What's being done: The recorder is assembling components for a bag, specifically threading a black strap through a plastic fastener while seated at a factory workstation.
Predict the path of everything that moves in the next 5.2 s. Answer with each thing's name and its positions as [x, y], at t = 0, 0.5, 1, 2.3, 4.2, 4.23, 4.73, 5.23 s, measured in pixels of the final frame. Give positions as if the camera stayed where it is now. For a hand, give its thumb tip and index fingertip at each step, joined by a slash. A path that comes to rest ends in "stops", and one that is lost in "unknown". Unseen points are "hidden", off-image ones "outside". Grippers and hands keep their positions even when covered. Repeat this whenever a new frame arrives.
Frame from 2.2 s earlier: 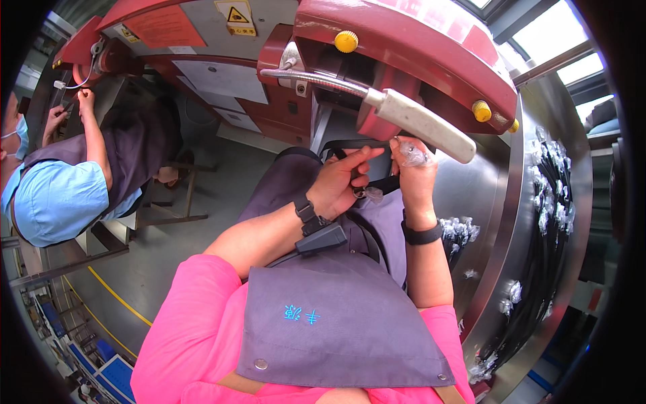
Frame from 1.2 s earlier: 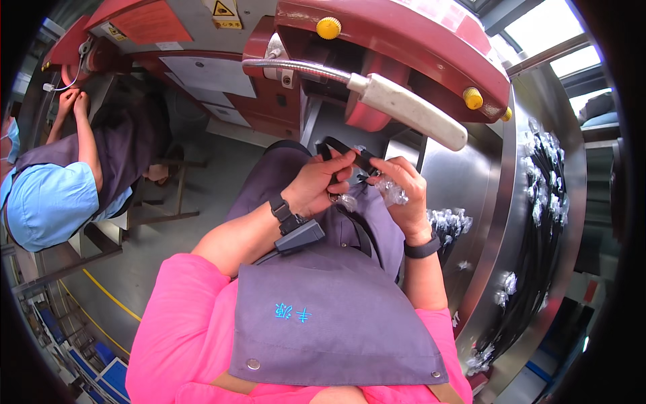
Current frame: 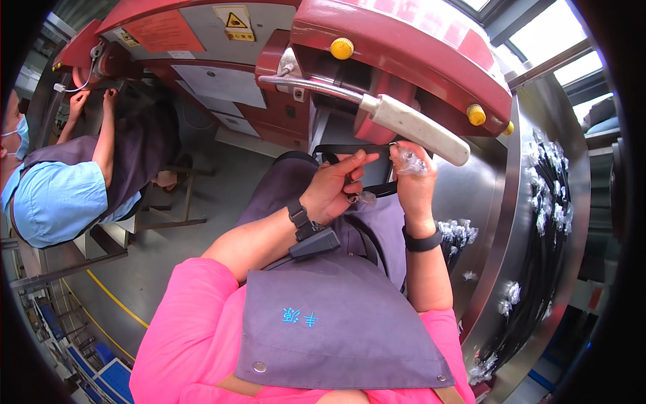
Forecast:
bunch of black straps with plastic-wrapped clasps: [387, 167] [386, 168] [385, 168] [387, 175] [379, 192] [377, 192] [378, 190] [389, 178]
left hand: [360, 151]/[368, 157] [358, 152]/[363, 160] [359, 151]/[363, 157] [357, 157]/[363, 164] [357, 168]/[364, 163] [358, 167]/[364, 162] [349, 170]/[357, 163] [358, 162]/[366, 155]
right hand: [394, 150]/[396, 145] [392, 150]/[394, 147] [390, 146]/[394, 143] [392, 161]/[395, 155] [388, 187]/[386, 173] [384, 188]/[382, 172] [384, 186]/[387, 178] [389, 168]/[397, 163]

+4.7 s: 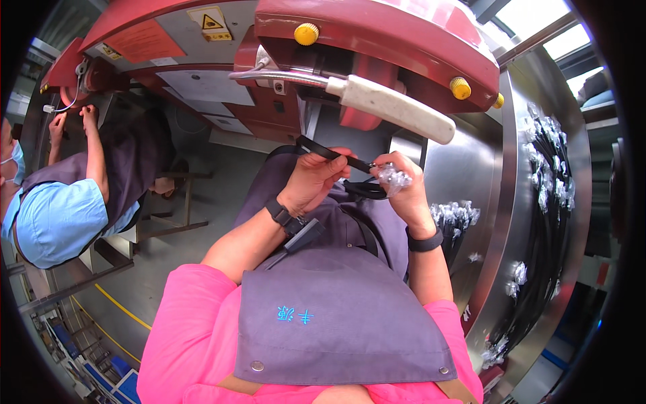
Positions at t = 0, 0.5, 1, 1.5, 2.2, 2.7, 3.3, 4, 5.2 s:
bunch of black straps with plastic-wrapped clasps: [371, 178] [381, 165] [379, 155] [379, 153] [378, 152] [382, 153] [377, 153] [393, 172] [401, 194]
left hand: [340, 160]/[347, 152] [347, 151]/[355, 143] [348, 143]/[360, 143] [347, 141]/[358, 142] [346, 142]/[356, 142] [352, 140]/[362, 140] [346, 141]/[356, 141] [360, 167]/[372, 162] [374, 180]/[371, 175]
right hand: [377, 173]/[380, 165] [380, 154]/[388, 148] [380, 137]/[386, 134] [379, 134]/[384, 131] [377, 132]/[382, 130] [383, 134]/[389, 130] [377, 137]/[384, 133] [398, 168]/[410, 159] [405, 178]/[410, 165]

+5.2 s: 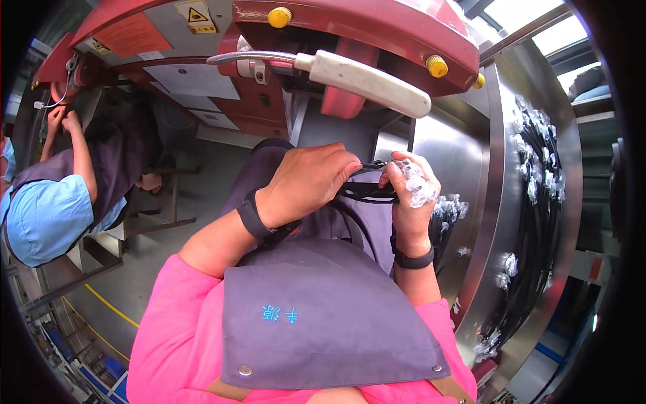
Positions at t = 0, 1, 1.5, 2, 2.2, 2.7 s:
bunch of black straps with plastic-wrapped clasps: [384, 182] [361, 164] [363, 155] [366, 142] stops
left hand: [356, 168]/[353, 163] [340, 154]/[350, 159] [328, 143]/[337, 141] [336, 134]/[346, 133] stops
right hand: [388, 166]/[393, 153] [357, 155]/[370, 147] [361, 142]/[373, 137] [368, 125]/[377, 117] [366, 123]/[375, 117] [364, 123]/[370, 113]

